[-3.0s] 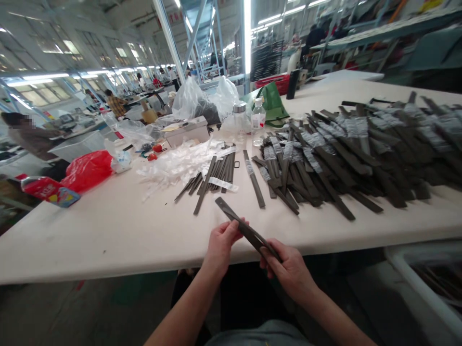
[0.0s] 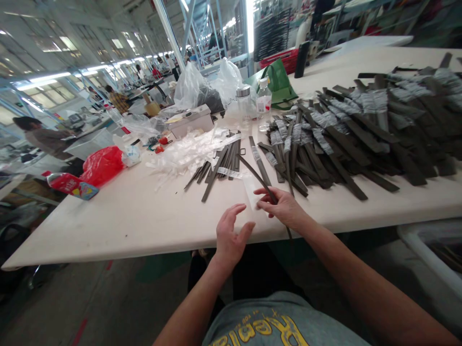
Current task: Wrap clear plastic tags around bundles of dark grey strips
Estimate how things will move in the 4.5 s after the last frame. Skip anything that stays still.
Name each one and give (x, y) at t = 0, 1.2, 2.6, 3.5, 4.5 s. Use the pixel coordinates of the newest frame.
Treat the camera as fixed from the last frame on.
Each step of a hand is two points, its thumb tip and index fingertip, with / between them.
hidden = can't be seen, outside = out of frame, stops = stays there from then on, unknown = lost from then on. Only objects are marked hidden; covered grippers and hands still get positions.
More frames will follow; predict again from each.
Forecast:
dark grey strip: (269, 192) (280, 235) (267, 217) (272, 167) (284, 159)
clear plastic tag: (253, 194) (247, 186) (265, 214) (267, 158) (272, 143)
left hand: (252, 222)/(249, 209) (250, 192)/(253, 195) (252, 197)/(256, 199) (237, 212)/(234, 198) (237, 219)/(240, 211)
right hand: (257, 204)/(254, 195) (277, 236)/(278, 253) (272, 229)/(270, 242) (274, 172)/(272, 179) (275, 143)/(275, 134)

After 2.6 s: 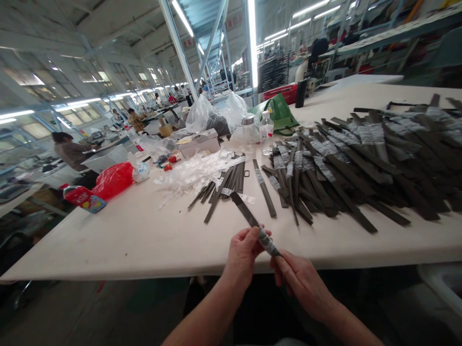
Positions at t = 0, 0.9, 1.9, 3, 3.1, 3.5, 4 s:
dark grey strip: (269, 245) (274, 192) (286, 184) hidden hidden hidden hidden
clear plastic tag: (266, 241) (269, 183) (274, 168) hidden hidden hidden hidden
clear plastic tag: (235, 194) (235, 194) (235, 194) (217, 192) (217, 192) (209, 197) (210, 232)
left hand: (253, 223)/(258, 225) (239, 237)/(236, 222) (239, 245)/(242, 236) (238, 242)/(244, 235) (238, 242)/(244, 235) (238, 240)/(242, 235) (239, 236)/(243, 235)
right hand: (275, 259)/(273, 274) (276, 198)/(274, 203) (277, 169)/(276, 159) (231, 191)/(234, 188) (231, 190)/(233, 188) (223, 194)/(228, 198) (216, 215)/(225, 218)

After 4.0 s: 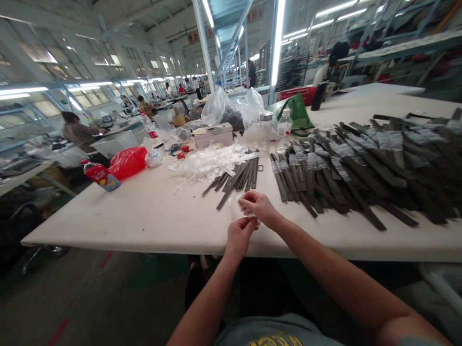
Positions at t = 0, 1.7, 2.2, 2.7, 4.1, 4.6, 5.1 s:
dark grey strip: hidden hidden hidden (168, 265) (184, 267) (182, 270) (191, 268)
clear plastic tag: (241, 209) (106, 253) (89, 257) (71, 260) (151, 271) (154, 277) (177, 270)
left hand: (256, 220)/(259, 221) (146, 233)/(148, 232) unknown

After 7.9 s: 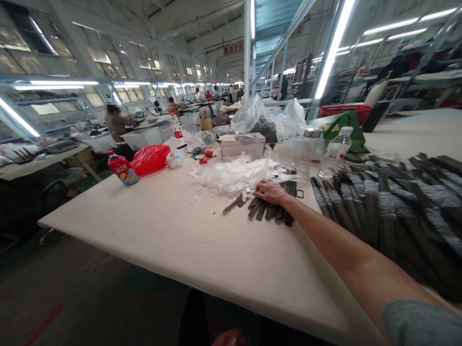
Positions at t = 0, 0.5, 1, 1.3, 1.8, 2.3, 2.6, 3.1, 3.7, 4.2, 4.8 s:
dark grey strip: hidden hidden hidden hidden hidden hidden hidden hidden outside (363, 339) outside
dark grey strip: hidden hidden hidden hidden hidden hidden hidden hidden outside (371, 332) outside
clear plastic tag: hidden hidden hidden (281, 234) (267, 257) (259, 254) (252, 248) (247, 251) (250, 255) (258, 265) (269, 273)
clear plastic tag: hidden hidden hidden hidden hidden (281, 252) (279, 266) stops
heap of clear plastic tags: (235, 176) (240, 183) (244, 185) stops
small pile of dark grey strips: (271, 205) (287, 220) (300, 225) stops
right hand: (254, 193)/(257, 191) (276, 199)/(275, 194) unknown

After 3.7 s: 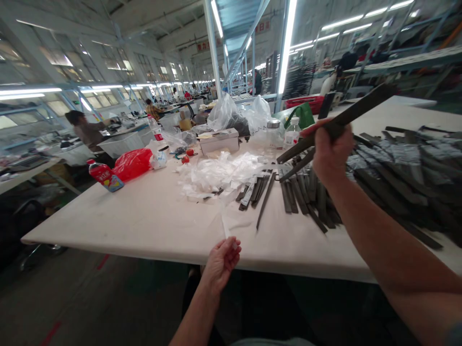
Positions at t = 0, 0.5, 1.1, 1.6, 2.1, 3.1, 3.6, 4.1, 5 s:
dark grey strip: (336, 125) (286, 252) (285, 283) (271, 266) (266, 258) (271, 256) (290, 284) (281, 275) (255, 248)
dark grey strip: (336, 130) (290, 247) (292, 277) (276, 263) (268, 256) (274, 253) (295, 282) (288, 276) (282, 266)
clear plastic tag: (225, 226) (229, 230) (237, 234) (253, 260) (259, 279) (255, 262) (249, 240) (260, 251) (246, 236)
left hand: (232, 238)/(232, 240) (237, 240)/(237, 243) (247, 247)/(248, 249) (266, 279)/(265, 284) (257, 272)/(257, 260) (262, 270)/(262, 274) (250, 243)/(249, 246) (264, 254)/(263, 257) (257, 242)/(261, 245)
right hand: (318, 126)/(318, 124) (286, 254)/(296, 269) (283, 282)/(287, 293) (260, 265)/(263, 266) (255, 264)/(259, 265) (265, 255)/(267, 263) (284, 283)/(289, 295) (275, 274)/(276, 282) (269, 264)/(269, 273)

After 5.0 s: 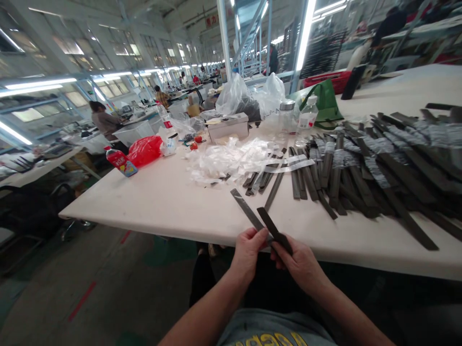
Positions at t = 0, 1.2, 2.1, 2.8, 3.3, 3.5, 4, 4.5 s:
dark grey strip: (260, 229) (249, 224) (380, 199) hidden hidden hidden hidden hidden
dark grey strip: (285, 246) (293, 258) (391, 242) (280, 231) (276, 235) (283, 247) (281, 258) (272, 255)
clear plastic tag: (251, 217) (244, 218) (373, 164) hidden hidden hidden hidden hidden
clear plastic tag: hidden hidden (259, 216) (246, 219) (242, 216) (236, 213) (237, 210) (230, 204)
left hand: (262, 223)/(266, 226) (242, 210)/(240, 210) (262, 216)/(266, 207) (256, 229)/(263, 228) (261, 242)/(263, 247) (250, 227)/(249, 232) (250, 222)/(249, 225) (243, 216)/(244, 217)
right hand: (273, 243)/(272, 252) (283, 256)/(283, 265) (371, 205)/(362, 213) (265, 231)/(270, 242) (263, 233)/(264, 240) (272, 246)/(269, 256) (268, 256)/(268, 269) (274, 261)/(269, 270)

